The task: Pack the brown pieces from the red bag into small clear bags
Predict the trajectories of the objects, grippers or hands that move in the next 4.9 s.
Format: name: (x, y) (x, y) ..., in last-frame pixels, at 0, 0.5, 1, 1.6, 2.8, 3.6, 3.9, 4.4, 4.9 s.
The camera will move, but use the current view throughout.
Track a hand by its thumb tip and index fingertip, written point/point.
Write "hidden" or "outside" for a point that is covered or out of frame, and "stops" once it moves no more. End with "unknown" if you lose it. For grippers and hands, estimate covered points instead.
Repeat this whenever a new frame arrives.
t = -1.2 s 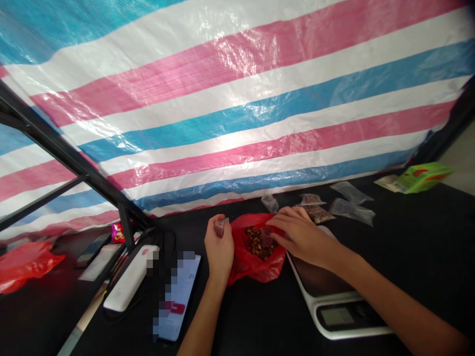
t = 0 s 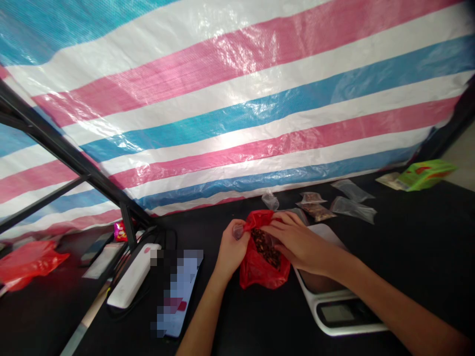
small clear zip bag: (237, 231) (240, 232) (240, 232) (238, 234) (235, 228) (247, 234) (252, 237) (235, 230) (241, 236)
small clear scoop cup: hidden (269, 247) (271, 237) (269, 239) (261, 220) (257, 233) (258, 235) (267, 239) (267, 245)
left hand: (252, 231)/(250, 228) (251, 232)/(250, 228) (251, 231)/(248, 221) (250, 231)/(251, 224) (248, 225)/(235, 207) (259, 236)/(251, 215) (262, 238)/(258, 228) (242, 227)/(235, 224) (255, 250)/(244, 231)
right hand: (277, 243)/(261, 236) (271, 253)/(262, 245) (272, 241)/(267, 233) (271, 241)/(268, 235) (266, 226)/(261, 217) (266, 236)/(251, 225) (262, 239)/(252, 228) (279, 235)/(260, 233) (278, 246)/(262, 241)

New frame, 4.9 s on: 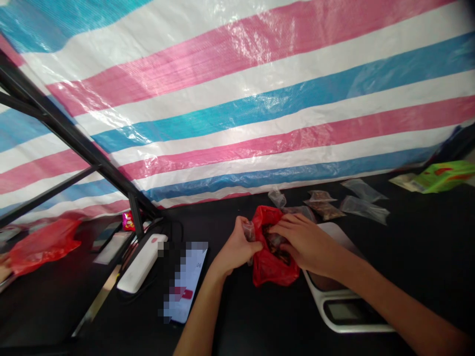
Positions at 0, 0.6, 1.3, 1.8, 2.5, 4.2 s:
red plastic bag of brown pieces: (272, 250) (268, 244) (260, 245) stops
small clear zip bag: (248, 230) (242, 226) (256, 230) (256, 231) (230, 249) hidden
small clear scoop cup: (275, 240) (272, 241) (267, 223) (264, 224) (264, 235) (271, 251)
left hand: (262, 245)/(251, 226) (254, 234)/(246, 224) (263, 230)/(261, 221) (266, 230)/(264, 222) (241, 239)/(237, 246) unknown
right hand: (285, 242)/(269, 236) (279, 246)/(268, 242) (273, 225)/(264, 214) (274, 228)/(261, 217) (270, 240)/(261, 231) (277, 256)/(270, 251)

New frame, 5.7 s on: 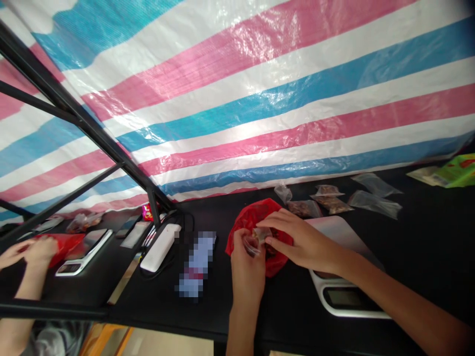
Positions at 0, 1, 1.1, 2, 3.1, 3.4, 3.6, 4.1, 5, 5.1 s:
small clear zip bag: (252, 246) (262, 286) (261, 281) (244, 261) (243, 259) (248, 239) (259, 222) (266, 219) (270, 220) (287, 220)
small clear scoop cup: (261, 234) (274, 244) (272, 245) (264, 237) (264, 234) hidden hidden hidden hidden hidden
left hand: (261, 239)/(252, 232) (265, 271)/(257, 270) (270, 269)/(260, 266) (255, 250)/(241, 242) (253, 248)/(236, 244) (258, 242)/(236, 227) (269, 229)/(247, 205) (277, 226)/(267, 209) (287, 234)/(275, 207) (301, 248)/(286, 213)
right hand: (267, 238)/(255, 229) (286, 244)/(267, 241) (288, 248)/(267, 244) (276, 238)/(264, 230) (273, 235)/(253, 223) (265, 259)/(254, 253) (276, 231)/(268, 232) (285, 214)/(280, 211) (281, 216)/(280, 213) (290, 209)/(290, 206)

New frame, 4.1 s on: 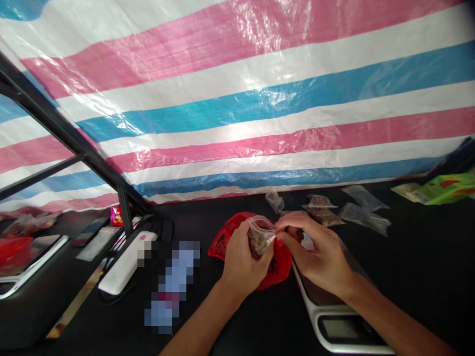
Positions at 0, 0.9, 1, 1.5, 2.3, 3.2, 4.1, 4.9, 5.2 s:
small clear zip bag: (260, 238) (267, 242) (288, 244) (327, 263) (329, 264) (291, 245) (295, 245) (326, 260) (326, 260)
left hand: (270, 242)/(259, 222) (282, 255)/(270, 222) (297, 272)/(282, 229) (284, 260)/(286, 235) (251, 242)/(259, 229) (230, 230)/(236, 221) (231, 229)/(238, 223) stops
right hand: (282, 232)/(278, 230) (278, 235)/(277, 231) (289, 227)/(288, 223) (307, 231)/(301, 230) (321, 246)/(319, 239) (294, 254)/(281, 237) (292, 252)/(277, 228) (310, 217)/(310, 217) (308, 233)/(303, 228)

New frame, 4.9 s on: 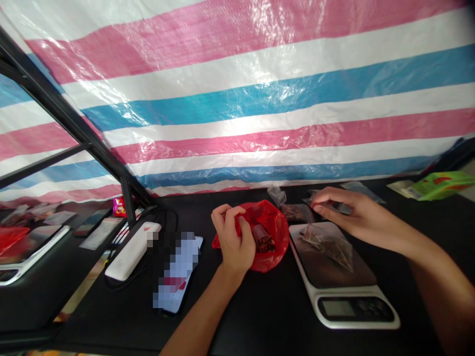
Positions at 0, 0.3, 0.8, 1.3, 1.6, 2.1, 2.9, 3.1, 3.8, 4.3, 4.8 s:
small clear zip bag: (328, 246) (328, 246) (330, 248) (292, 239) (280, 223) (282, 236) (280, 237) (282, 238) (282, 238) (286, 235) (325, 241)
left hand: (239, 218)/(245, 213) (240, 220)/(247, 214) (242, 221)/(250, 216) (290, 247)/(286, 227) (276, 228)/(271, 214) (241, 211)/(250, 210) (241, 213)/(246, 206) (242, 213)/(246, 206) (243, 213)/(250, 209) (243, 212)/(251, 211) (247, 214)/(254, 212)
right hand: (315, 207)/(313, 208) (312, 222)/(306, 219) (311, 229)/(307, 232) (303, 235)/(299, 235) (282, 235)/(275, 203) (283, 240)/(262, 221) (284, 240)/(261, 224) (285, 241)/(262, 222) (284, 239)/(263, 224) (282, 237)/(267, 221) (316, 236)/(304, 215)

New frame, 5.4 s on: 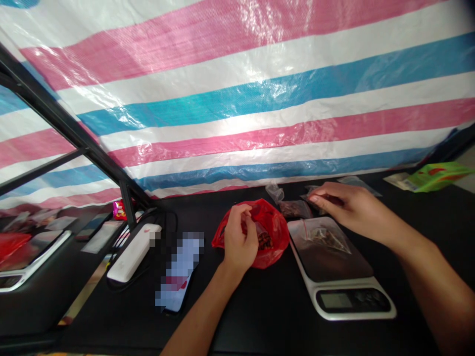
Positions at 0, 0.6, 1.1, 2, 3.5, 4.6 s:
small clear zip bag: (324, 237) (324, 237) (304, 233) (270, 227) (273, 232) (279, 237)
left hand: (248, 215)/(254, 211) (248, 216)/(255, 212) (250, 219)/(256, 213) (260, 221)/(265, 220) (267, 227)/(272, 227) (269, 234)/(274, 240)

